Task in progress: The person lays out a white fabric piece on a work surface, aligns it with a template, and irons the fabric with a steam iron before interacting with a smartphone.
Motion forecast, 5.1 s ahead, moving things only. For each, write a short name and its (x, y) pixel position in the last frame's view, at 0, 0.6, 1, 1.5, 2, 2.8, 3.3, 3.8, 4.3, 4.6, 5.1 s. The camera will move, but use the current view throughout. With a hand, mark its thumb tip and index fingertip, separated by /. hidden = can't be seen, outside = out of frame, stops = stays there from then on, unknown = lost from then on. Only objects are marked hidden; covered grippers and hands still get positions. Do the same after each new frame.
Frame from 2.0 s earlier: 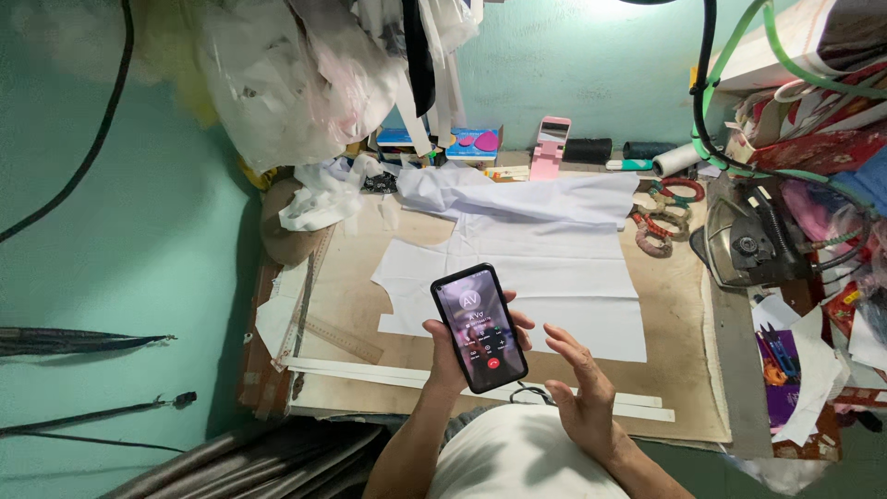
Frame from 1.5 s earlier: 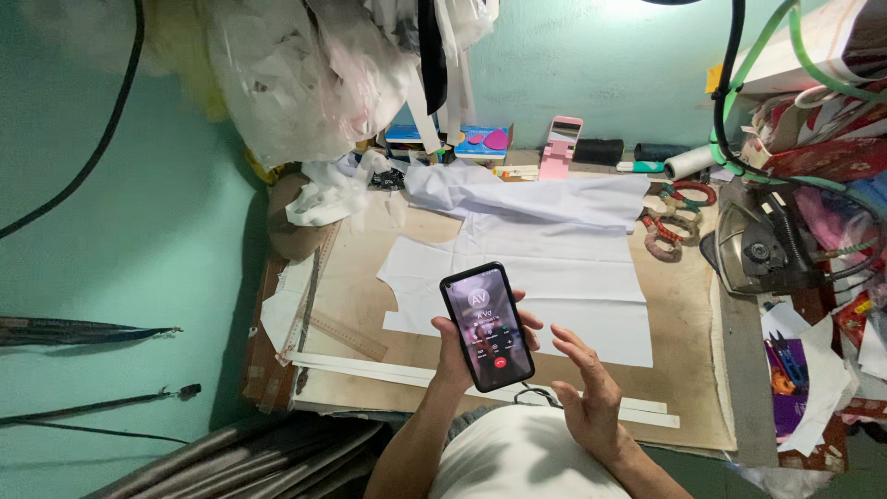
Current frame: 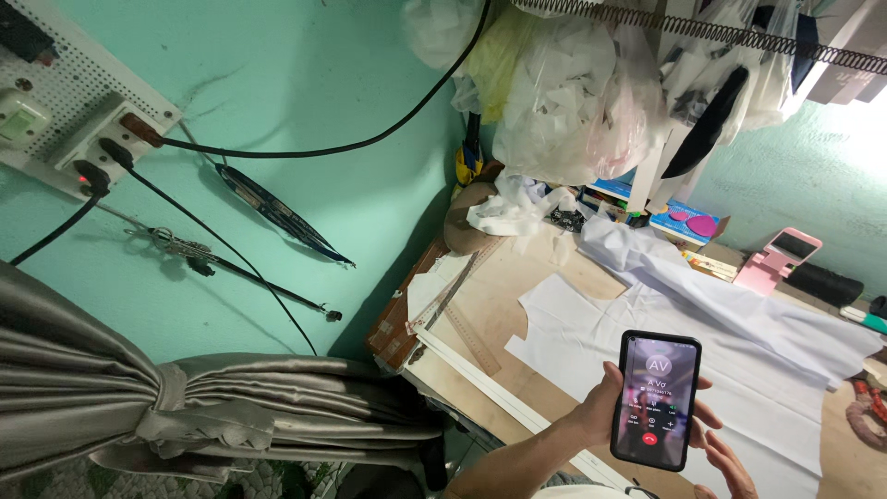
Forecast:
black smartphone: (656, 401) (656, 401) (656, 402) (657, 401) (659, 404) (642, 392) (684, 420) (714, 469) (676, 436) (679, 419) (682, 416)
left hand: (605, 366)/(707, 387) (604, 368)/(708, 390) (605, 368)/(710, 391) (605, 368)/(709, 391) (608, 371)/(714, 394) (593, 364)/(691, 381) (636, 393)/(719, 408) (661, 454)/(741, 444) (613, 424)/(718, 412) (612, 402)/(726, 394) (619, 398)/(728, 394)
right hand: (695, 485)/(705, 442) (693, 485)/(702, 443) (693, 487)/(703, 445) (699, 493)/(709, 454) (705, 494)/(713, 457) (706, 489)/(722, 454) outside outside outside stops

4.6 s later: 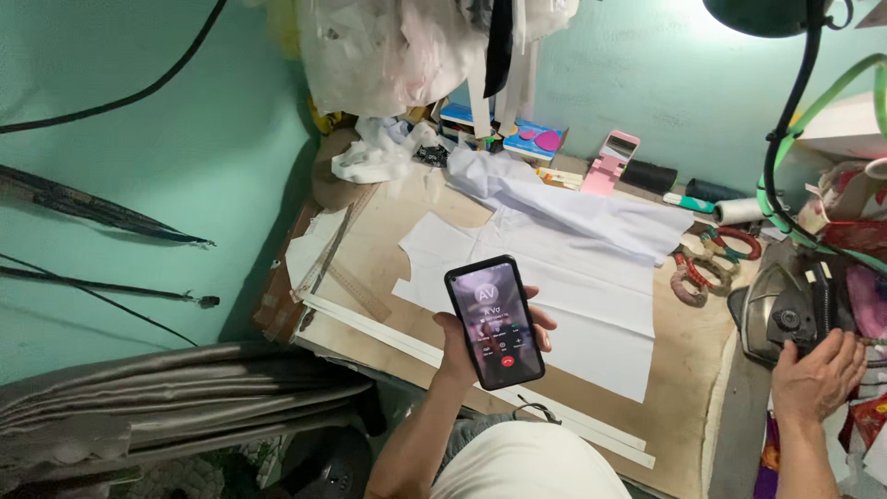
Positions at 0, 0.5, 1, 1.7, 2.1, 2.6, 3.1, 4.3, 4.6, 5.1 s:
black smartphone: (495, 322) (497, 318) (509, 323) (514, 323) (522, 321) stops
left hand: (436, 321)/(534, 291) (440, 316)/(537, 290) (450, 319)/(547, 294) (457, 317)/(552, 296) (465, 314)/(560, 297) stops

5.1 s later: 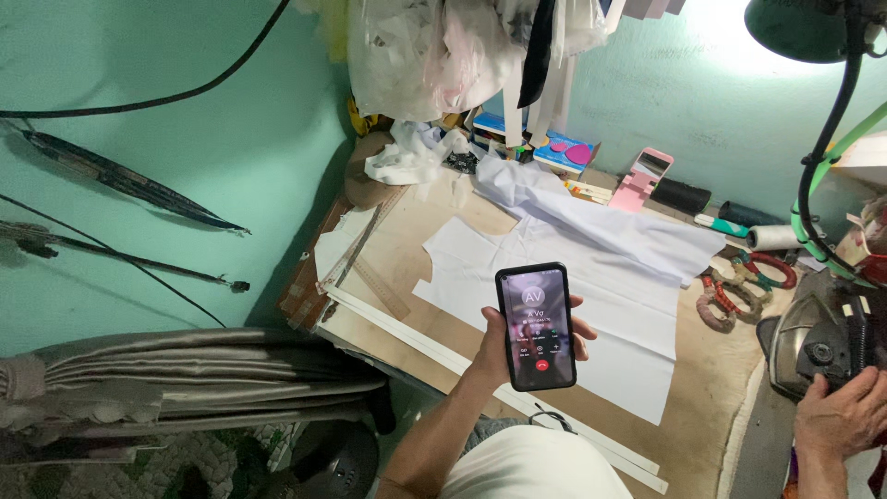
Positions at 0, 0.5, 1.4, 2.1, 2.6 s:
right hand: (824, 377)/(874, 365) (819, 377)/(873, 366) (820, 375)/(873, 366) (818, 377)/(879, 370) (714, 394)/(735, 391)

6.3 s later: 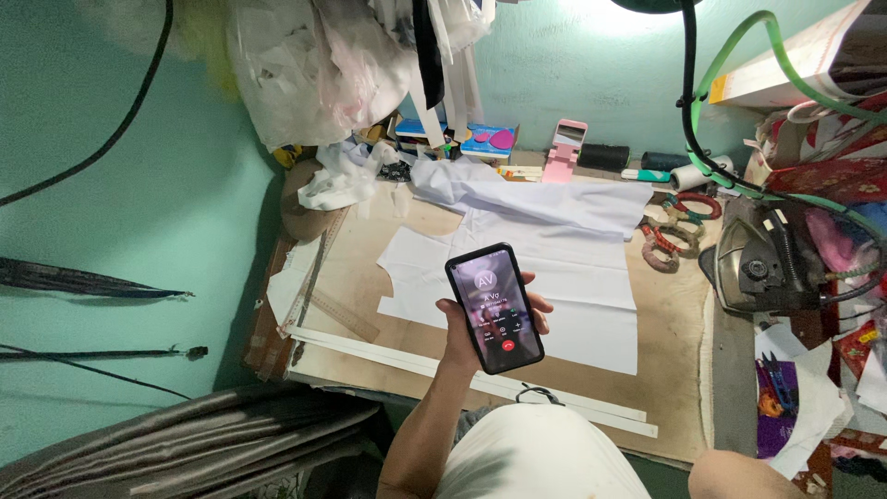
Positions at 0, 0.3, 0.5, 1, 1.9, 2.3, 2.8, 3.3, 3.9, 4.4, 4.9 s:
black smartphone: (495, 309) (496, 311) (502, 312) (505, 316) (514, 317) (515, 316) (519, 314) stops
left hand: (435, 309)/(533, 275) (441, 310)/(534, 281) (446, 312)/(540, 286) (451, 312)/(545, 288) (463, 312)/(555, 290) (465, 310)/(556, 291) (468, 306)/(559, 289) stops
right hand: (744, 439)/(808, 446) (580, 419)/(583, 423) (537, 416)/(544, 409) (527, 410)/(533, 398) (517, 413)/(530, 394) (518, 415)/(533, 395) (517, 411)/(534, 391) stops

